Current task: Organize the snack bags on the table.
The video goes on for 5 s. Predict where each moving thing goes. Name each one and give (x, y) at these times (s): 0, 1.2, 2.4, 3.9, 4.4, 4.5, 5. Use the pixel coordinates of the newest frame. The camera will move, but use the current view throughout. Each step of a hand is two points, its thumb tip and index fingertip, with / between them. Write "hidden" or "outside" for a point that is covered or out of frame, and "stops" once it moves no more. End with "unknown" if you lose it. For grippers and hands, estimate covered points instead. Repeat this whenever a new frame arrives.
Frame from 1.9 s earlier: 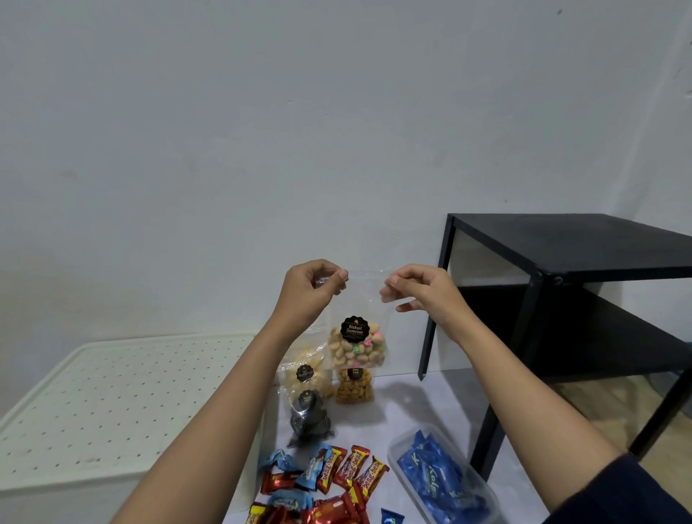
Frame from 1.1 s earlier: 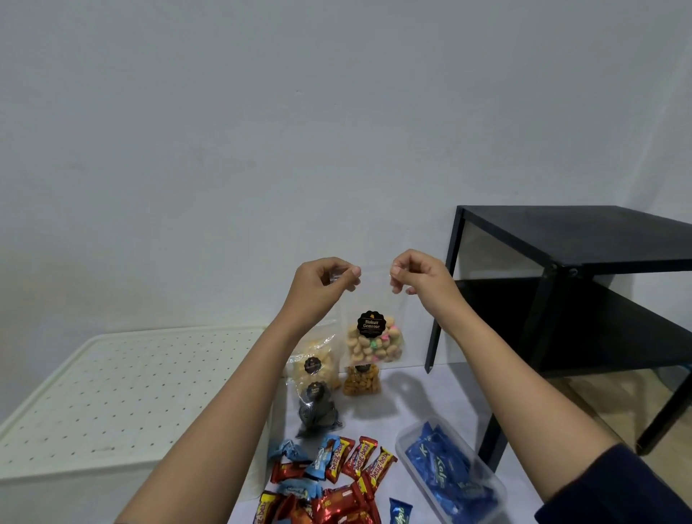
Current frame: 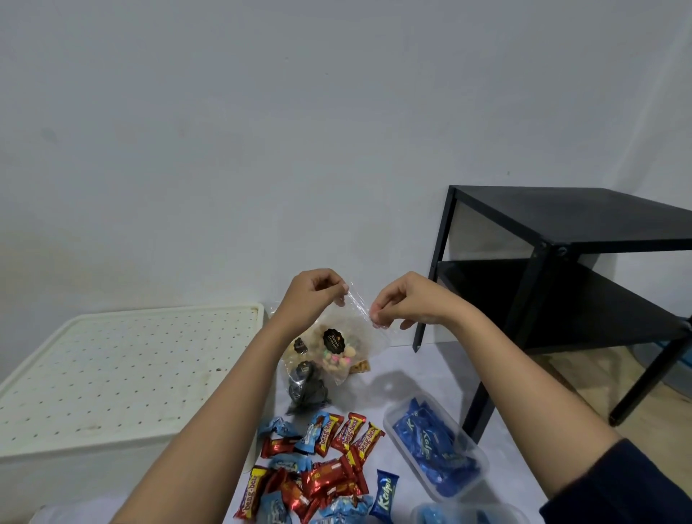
clear bag of pastel snacks: (337, 339) (384, 353) (378, 354) (378, 338) (379, 330) stops
left hand: (346, 287)/(346, 294) (381, 329)/(386, 335) (388, 328)/(392, 330) (364, 293)/(359, 299) (367, 279)/(372, 289) (371, 280)/(374, 288) (374, 277)/(376, 286)
right hand: (374, 318)/(369, 319) (386, 346)/(386, 340) (388, 322)/(389, 328) (400, 305)/(399, 311) (404, 288)/(409, 292) (404, 288)/(410, 292) (399, 287)/(403, 290)

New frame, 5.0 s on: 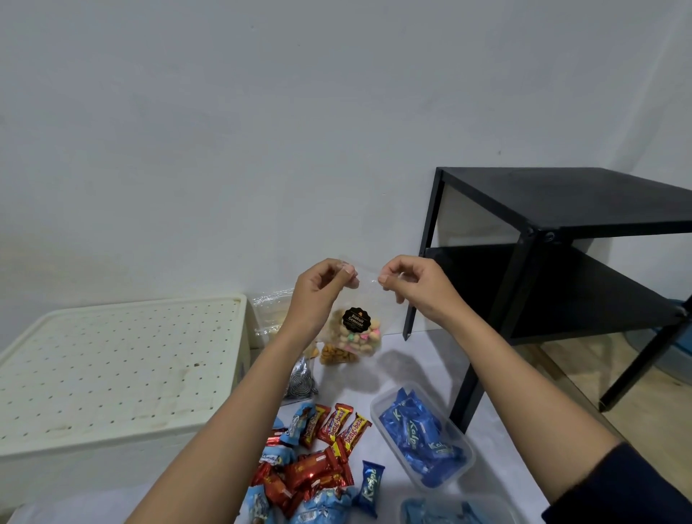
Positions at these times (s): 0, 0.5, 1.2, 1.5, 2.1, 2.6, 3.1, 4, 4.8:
clear bag of pastel snacks: (357, 319) (354, 317) (350, 316) (342, 313) (332, 322) (328, 327) (341, 325) (351, 332) (350, 330)
left hand: (351, 267)/(353, 277) (350, 266)/(353, 275) (342, 263)/(346, 271) (334, 258)/(336, 267) (340, 268)/(339, 277) (344, 277)/(343, 286) (355, 276)/(353, 285) (363, 292)/(367, 300) (356, 290)/(362, 301)
right hand: (378, 277)/(382, 281) (370, 274)/(375, 278) (381, 278)/(385, 279) (381, 275)/(381, 279) (362, 279)/(359, 281) (366, 295)/(362, 298) (364, 300)/(371, 300) (373, 300)/(372, 304) (366, 301)/(363, 301)

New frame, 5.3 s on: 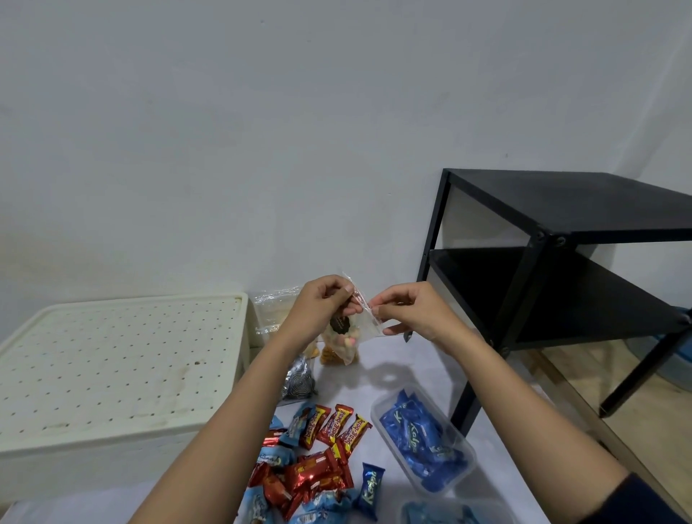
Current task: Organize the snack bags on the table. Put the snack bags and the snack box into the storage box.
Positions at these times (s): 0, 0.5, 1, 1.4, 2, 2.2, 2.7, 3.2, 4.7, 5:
clear bag of pastel snacks: (345, 328) (352, 327) (354, 352) (349, 363) stops
white perforated box lid: (117, 364) (117, 364) (117, 364) (117, 364) (117, 364) (117, 364) (117, 364) (126, 359) outside outside
left hand: (351, 286)/(358, 293) (339, 289)/(329, 283) (343, 335)/(342, 325) (342, 341)/(337, 329) (334, 328)/(324, 311) (310, 298)/(307, 283) outside outside outside outside
right hand: (372, 311)/(367, 307) (379, 296)/(375, 296) (372, 319)/(368, 316) (367, 334)/(364, 332) (371, 323)/(369, 312) (352, 298)/(347, 288) (221, 349)/(227, 355) (219, 371)/(235, 372) outside outside

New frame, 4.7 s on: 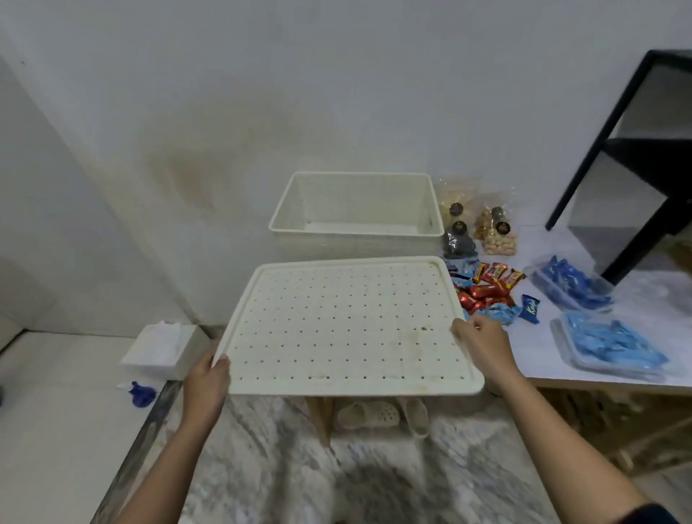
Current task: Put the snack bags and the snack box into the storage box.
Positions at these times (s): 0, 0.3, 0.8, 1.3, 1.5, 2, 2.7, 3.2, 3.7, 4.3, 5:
clear bag of yellow chips: (456, 202) (456, 202) (456, 202) (456, 202) (456, 202) (456, 202) (479, 170) (459, 125) (398, 195) (395, 203) (394, 202)
clear bag of dark cookies: (460, 238) (460, 238) (460, 238) (460, 238) (460, 238) (470, 244) (485, 199) (426, 166) (376, 215) (399, 225) (395, 229)
white perforated box lid: (348, 324) (355, 351) (360, 345) (370, 304) stops
left hand: (224, 359)/(231, 348) (247, 373)/(252, 365) (261, 371)/(259, 365) (401, 264)/(406, 250) (470, 213)/(469, 198) (461, 213)/(433, 214) (480, 180)/(485, 180) (427, 123)/(430, 118) (376, 177)/(377, 172) (379, 196)/(383, 193) (477, 162)/(475, 153)
right hand: (453, 325)/(471, 335) (448, 357)/(451, 365) (442, 368)/(450, 359) (487, 285)/(486, 277) (510, 233)/(508, 225) (485, 185)/(486, 179) (502, 155)/(505, 154) (471, 81)/(474, 79) (415, 158)/(409, 157) (423, 173)/(416, 173) (513, 166)/(507, 165)

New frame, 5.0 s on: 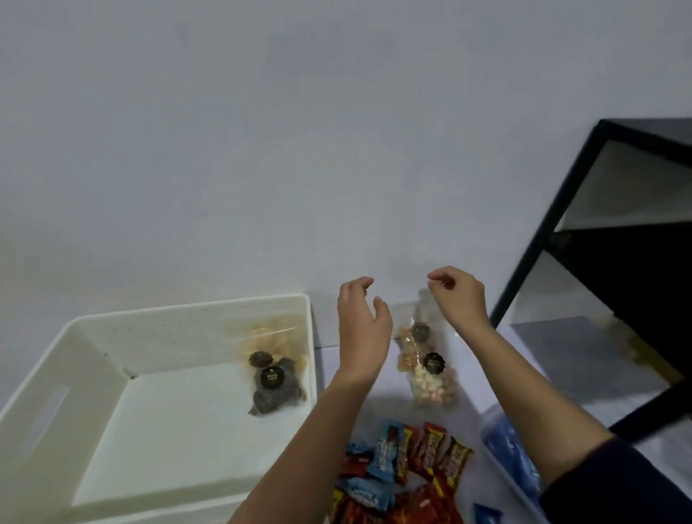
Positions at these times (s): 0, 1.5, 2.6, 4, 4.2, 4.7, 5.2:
clear bag of pastel snacks: (434, 370) (438, 376) (219, 433) (281, 432) stops
clear bag of orange-brown snacks: (416, 335) (421, 341) (256, 399) (281, 402) stops
clear tub of dark blue packets: (510, 456) (510, 456) (510, 456) (510, 456) (510, 456) (550, 469) (552, 508)
left hand: (379, 295)/(375, 276) (415, 341)/(412, 355) (200, 379)/(207, 378) (454, 415)/(446, 396) (533, 473)/(509, 461) (541, 499)/(504, 462) (527, 523)/(500, 474)
right hand: (437, 283)/(428, 278) (435, 312)/(441, 316) (273, 352)/(255, 358) (533, 399)/(516, 382) (688, 519)/(674, 500) outside outside

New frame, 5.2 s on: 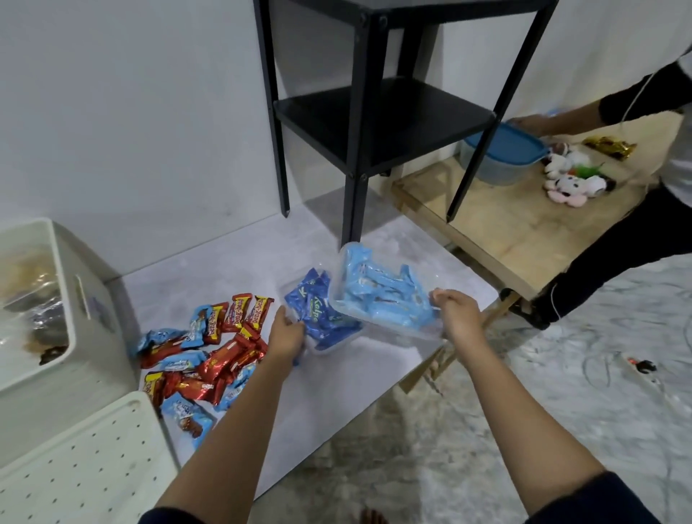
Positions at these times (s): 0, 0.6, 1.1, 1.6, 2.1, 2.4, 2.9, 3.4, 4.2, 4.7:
clear tub of dark blue packets: (320, 309) (331, 328) (341, 346) (341, 340) (270, 299) (18, 293) outside outside outside outside
clear tub of light blue packets: (384, 294) (312, 309) (324, 304) (323, 301) (246, 244) outside outside outside outside outside
left hand: (301, 325)/(285, 306) (285, 319)/(303, 315) (304, 298)/(298, 292) (309, 296)/(275, 280) (206, 245)/(164, 209) outside outside outside outside outside
right hand: (435, 293)/(424, 296) (354, 326)/(366, 320) (340, 289)/(346, 277) (335, 282)/(336, 257) (259, 216)/(263, 178) outside/(3, 107) outside outside outside outside

